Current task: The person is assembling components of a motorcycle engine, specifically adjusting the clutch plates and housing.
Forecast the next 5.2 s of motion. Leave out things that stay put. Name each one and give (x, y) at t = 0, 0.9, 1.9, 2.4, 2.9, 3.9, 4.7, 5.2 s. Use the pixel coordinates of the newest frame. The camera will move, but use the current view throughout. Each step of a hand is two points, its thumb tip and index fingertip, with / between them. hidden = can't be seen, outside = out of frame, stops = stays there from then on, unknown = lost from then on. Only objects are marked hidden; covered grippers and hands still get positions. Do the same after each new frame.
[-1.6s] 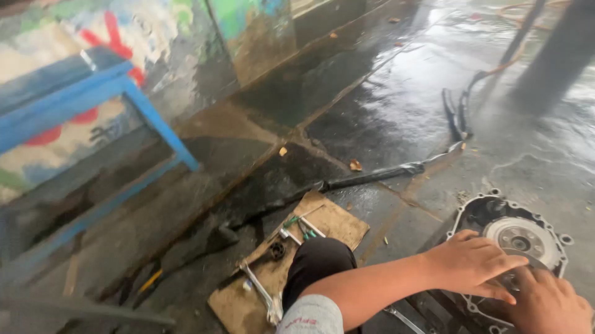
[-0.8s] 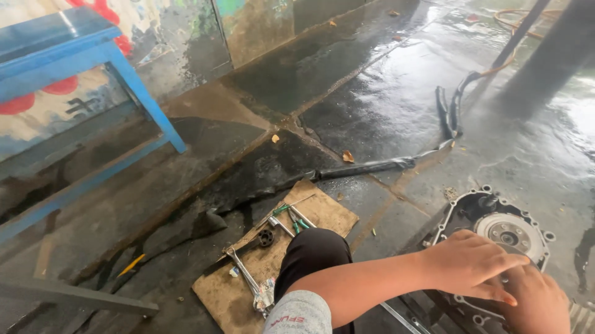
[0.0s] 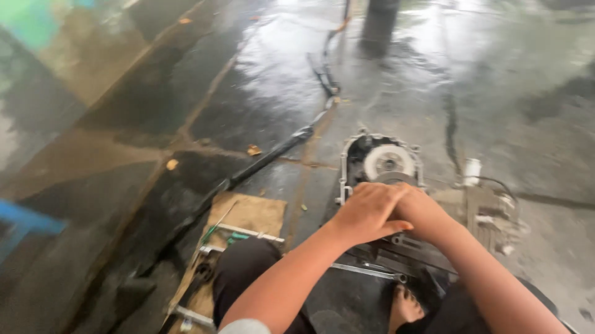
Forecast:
dark grey round clutch plate: (394, 197) (381, 196) (387, 191) (384, 188) (388, 189) (383, 189) (380, 189) (396, 195)
left hand: (410, 229)/(406, 187) (412, 240)/(407, 195) (423, 254)/(425, 209) (424, 254)/(428, 210) (422, 253)/(425, 210) (360, 161)/(345, 152) (369, 150)/(366, 138) (401, 222)/(404, 177)
right hand: (392, 218)/(381, 200) (371, 210)/(372, 194) (372, 204)/(374, 194) (375, 192)/(383, 185) (376, 201)/(384, 191) (378, 197)/(377, 185) (380, 189)/(381, 182) (403, 195)/(403, 186)

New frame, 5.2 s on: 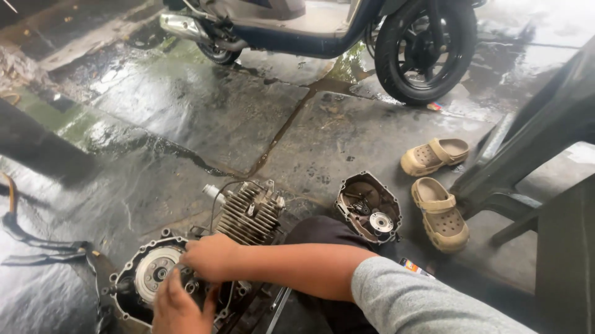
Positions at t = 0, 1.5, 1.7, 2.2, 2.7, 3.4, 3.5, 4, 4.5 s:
dark grey round clutch plate: (192, 283) (194, 283) (192, 283) (188, 274) (185, 285) (181, 285) stops
left hand: (219, 291)/(176, 270) (215, 302)/(187, 285) (213, 306)/(185, 284) (210, 304)/(183, 281) (210, 307)/(183, 287) (207, 307)/(176, 285) (206, 309)/(177, 287) (205, 303)/(180, 286) (199, 304)/(178, 282)
right hand: (198, 274)/(192, 267) (198, 294)/(193, 279) (196, 297)/(193, 280) (190, 289)/(183, 268) (188, 295)/(181, 280) (189, 285)/(184, 278) (187, 288)/(180, 281) (190, 290)/(183, 284) (190, 283)/(184, 272)

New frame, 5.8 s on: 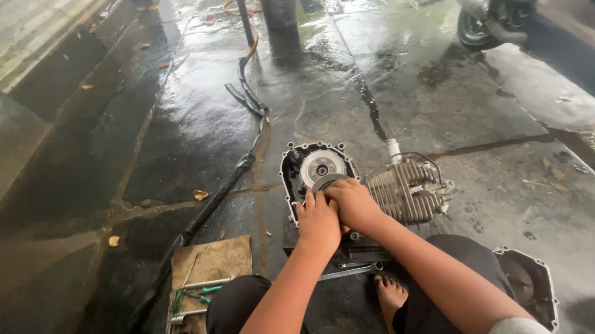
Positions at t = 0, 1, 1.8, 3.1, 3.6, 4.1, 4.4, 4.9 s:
dark grey round clutch plate: (334, 195) (335, 198) (336, 204) (329, 197) (330, 207) (333, 206) (335, 213) (341, 213)
left hand: (342, 225)/(330, 198) (339, 229)/(334, 195) (345, 230)/(337, 202) (332, 213)/(326, 193) (329, 223)/(328, 200) (328, 229)/(329, 203) (332, 226)/(334, 209) (347, 240)/(342, 209)
right hand: (333, 202)/(327, 194) (345, 201)/(345, 198) (345, 206)/(345, 199) (331, 196)/(334, 191) (335, 206)/(335, 198) (335, 213)/(333, 202) (338, 215)/(336, 209) (348, 221)/(340, 207)

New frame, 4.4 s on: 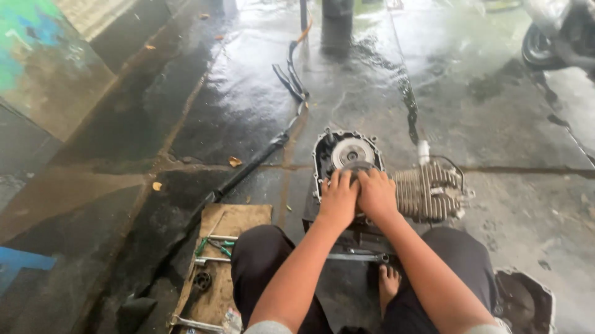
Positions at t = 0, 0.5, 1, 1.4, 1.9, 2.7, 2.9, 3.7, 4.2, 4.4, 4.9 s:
left hand: (353, 194)/(357, 178) (364, 207)/(365, 178) (357, 206)/(361, 183) (350, 207)/(351, 180) (348, 203)/(353, 180) (354, 208)/(357, 177) (354, 209)/(355, 179) (357, 208)/(358, 176) (357, 205)/(356, 177) stops

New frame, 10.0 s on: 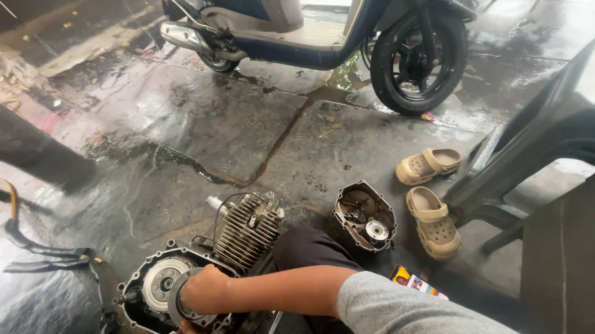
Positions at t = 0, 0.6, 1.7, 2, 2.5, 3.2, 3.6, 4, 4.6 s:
dark grey round clutch plate: (196, 299) (200, 295) (199, 297) (200, 294) (158, 316) (172, 328) (182, 304) (187, 303) (181, 306)
right hand: (196, 300)/(200, 298) (201, 302)/(201, 299) (204, 305)/(204, 301) (207, 296)/(206, 295) (180, 315)/(178, 313) (182, 324)/(176, 320) (198, 307)/(192, 303) (181, 314)/(189, 309) (188, 310)/(173, 311)

